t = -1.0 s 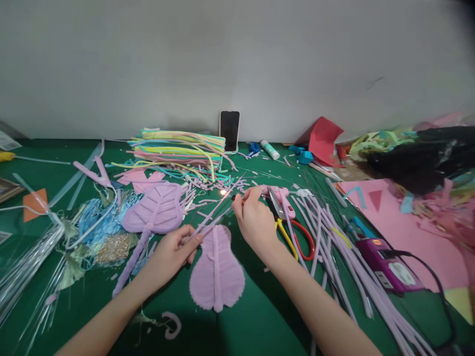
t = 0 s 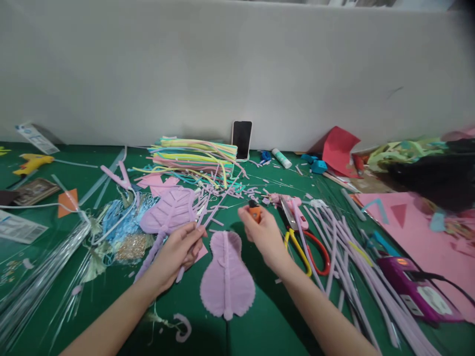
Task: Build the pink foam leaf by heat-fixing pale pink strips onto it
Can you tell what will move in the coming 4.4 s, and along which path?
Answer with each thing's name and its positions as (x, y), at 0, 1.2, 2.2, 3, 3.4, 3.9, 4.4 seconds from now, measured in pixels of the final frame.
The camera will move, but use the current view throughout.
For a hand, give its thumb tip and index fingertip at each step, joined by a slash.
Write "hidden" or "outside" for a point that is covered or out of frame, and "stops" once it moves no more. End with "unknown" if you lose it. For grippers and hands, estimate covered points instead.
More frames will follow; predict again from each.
orange lighter: (255, 211) (252, 219) (217, 260) (212, 270) (211, 271) (223, 247) (290, 210)
pale pink strip: (198, 222) (233, 215) (204, 244) (196, 260) (199, 255) (168, 255) (177, 225)
pale pink strip: (207, 222) (241, 213) (209, 244) (201, 254) (203, 252) (208, 260) (275, 210)
left hand: (206, 227)/(205, 238) (215, 239)/(215, 254) (205, 228)/(210, 225) (200, 225)/(200, 229) (203, 224)/(201, 224) (168, 204)/(171, 206) (213, 240)/(215, 241)
right hand: (240, 207)/(243, 213) (236, 211)/(232, 219) (194, 274)/(209, 283) (191, 288)/(214, 287) (190, 289)/(213, 287) (200, 253)/(211, 272) (269, 205)/(274, 222)

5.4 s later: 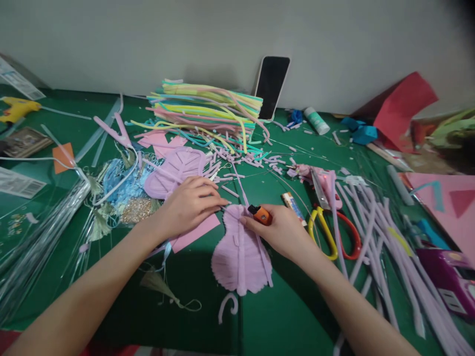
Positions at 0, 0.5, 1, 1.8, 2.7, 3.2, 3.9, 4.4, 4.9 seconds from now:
orange lighter: (262, 215) (261, 216) (302, 198) (300, 231) (330, 215) (314, 203) (305, 192) (287, 194) (269, 200)
pale pink strip: (186, 184) (185, 184) (207, 200) (220, 223) (248, 207) (236, 204) (230, 193) (232, 184) (242, 188)
pale pink strip: (250, 216) (250, 216) (259, 203) stops
left hand: (220, 208)/(228, 207) (227, 213)/(228, 212) (216, 207)/(217, 210) (237, 226)/(240, 230) (221, 213)/(219, 218) (207, 211)/(204, 218) (210, 202)/(205, 209) (215, 205)/(213, 206) (223, 212)/(223, 223)
right hand: (242, 217)/(265, 228) (242, 218)/(263, 229) (278, 194)/(285, 204) (253, 226)/(255, 222) (280, 206)/(279, 207) (276, 201)/(272, 199) (312, 175)/(293, 204) (289, 188)/(287, 208) (268, 195)/(270, 204)

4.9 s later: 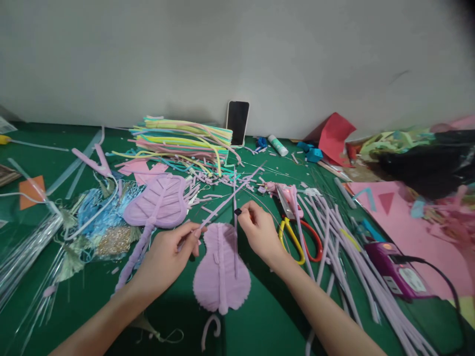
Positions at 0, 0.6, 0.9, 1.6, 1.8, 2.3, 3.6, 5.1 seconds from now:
orange lighter: (242, 217) (242, 214) (251, 207) (277, 200) (269, 201) (247, 219) (252, 211) (277, 197)
pale pink strip: (218, 209) (218, 211) (219, 214) (226, 214) (224, 215) (218, 217) (221, 216) (232, 223)
left hand: (202, 232)/(203, 243) (205, 233)/(201, 248) (206, 234)/(201, 251) (207, 238)/(204, 250) (206, 237)/(204, 250) (207, 234)/(204, 249) (211, 230)/(208, 249) (217, 237)/(214, 255)
right hand: (241, 213)/(243, 220) (243, 212)/(247, 222) (252, 204)/(255, 215) (273, 195)/(277, 205) (264, 198)/(270, 198) (239, 214)/(250, 213) (248, 207)/(260, 208) (275, 192)/(286, 193)

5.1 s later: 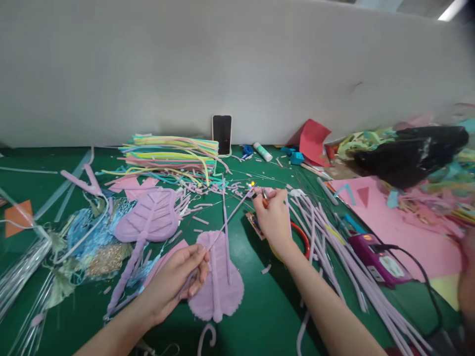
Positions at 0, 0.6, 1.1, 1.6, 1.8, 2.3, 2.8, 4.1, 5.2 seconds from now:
orange lighter: (263, 202) (231, 232) (234, 225) (232, 231) (240, 224) (240, 221) (238, 220) (243, 215) (245, 214)
pale pink strip: (221, 230) (206, 235) (206, 224) (213, 223) (220, 220) (213, 220) (211, 224) (213, 226) (213, 228)
left hand: (208, 245)/(206, 263) (205, 239)/(200, 258) (201, 237)/(197, 253) (207, 242)/(206, 256) (208, 248)/(204, 262) (201, 243)/(197, 254) (198, 244)/(195, 255) (200, 246)/(197, 257) (195, 250)/(197, 257)
right hand: (260, 196)/(270, 197) (224, 228)/(233, 226) (219, 222)/(222, 224) (210, 230)/(214, 235) (221, 220)/(223, 226) (241, 206)/(233, 228) (237, 214)/(242, 224) (239, 210)/(243, 210) (241, 210)/(246, 209)

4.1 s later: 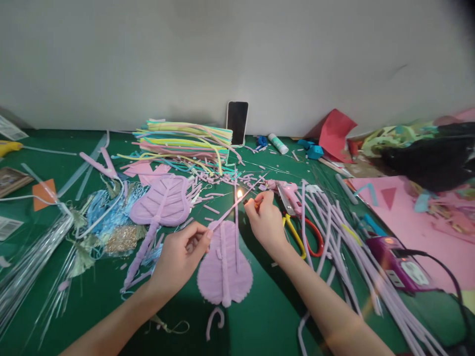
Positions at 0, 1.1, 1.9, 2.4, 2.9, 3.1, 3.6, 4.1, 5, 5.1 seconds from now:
orange lighter: (255, 207) (257, 206) (238, 225) (246, 215) (251, 211) (245, 219) (242, 220) (247, 215) (280, 190) (288, 189)
pale pink strip: (226, 215) (225, 217) (220, 216) (222, 215) (221, 215) (220, 214) (220, 217) (222, 215) (214, 200) (212, 198)
left hand: (212, 233)/(208, 244) (206, 237)/(208, 243) (204, 235)/(203, 241) (203, 237)/(205, 241) (204, 234)/(204, 242) (205, 232)/(203, 242) (206, 235)/(205, 242) (206, 235)/(206, 242) (185, 217)/(185, 223) (176, 211)/(175, 221)
right hand: (252, 201)/(255, 201) (253, 201)/(258, 201) (233, 220)/(241, 223) (243, 209)/(250, 212) (247, 206)/(254, 207) (239, 211)/(247, 214) (237, 214)/(245, 217) (243, 209)/(249, 211) (280, 192)/(281, 188) (279, 191)/(278, 185)

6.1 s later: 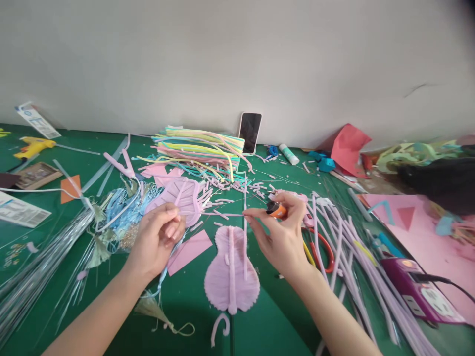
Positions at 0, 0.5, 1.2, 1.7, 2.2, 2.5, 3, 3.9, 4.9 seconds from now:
orange lighter: (278, 211) (272, 211) (264, 226) (238, 234) (232, 231) (232, 228) (234, 228) (241, 226) (237, 223)
pale pink strip: (226, 215) (229, 224) (219, 239) (218, 259) (203, 232) (211, 228) (209, 228) (206, 221) (206, 222)
left hand: (180, 211)/(167, 228) (190, 237)/(198, 215) (184, 202)/(178, 201) (184, 203)/(178, 205) (180, 202)/(176, 203) (217, 230)/(216, 229) (210, 226)/(208, 225) (208, 222)/(205, 218) (191, 215)/(186, 201)
right hand: (252, 217)/(246, 213) (250, 223)/(244, 222) (280, 245)/(268, 253) (220, 265)/(216, 265) (222, 252)/(220, 271) (222, 245)/(215, 262) (219, 251)/(220, 262) (221, 249)/(222, 253) (225, 234)/(224, 235)

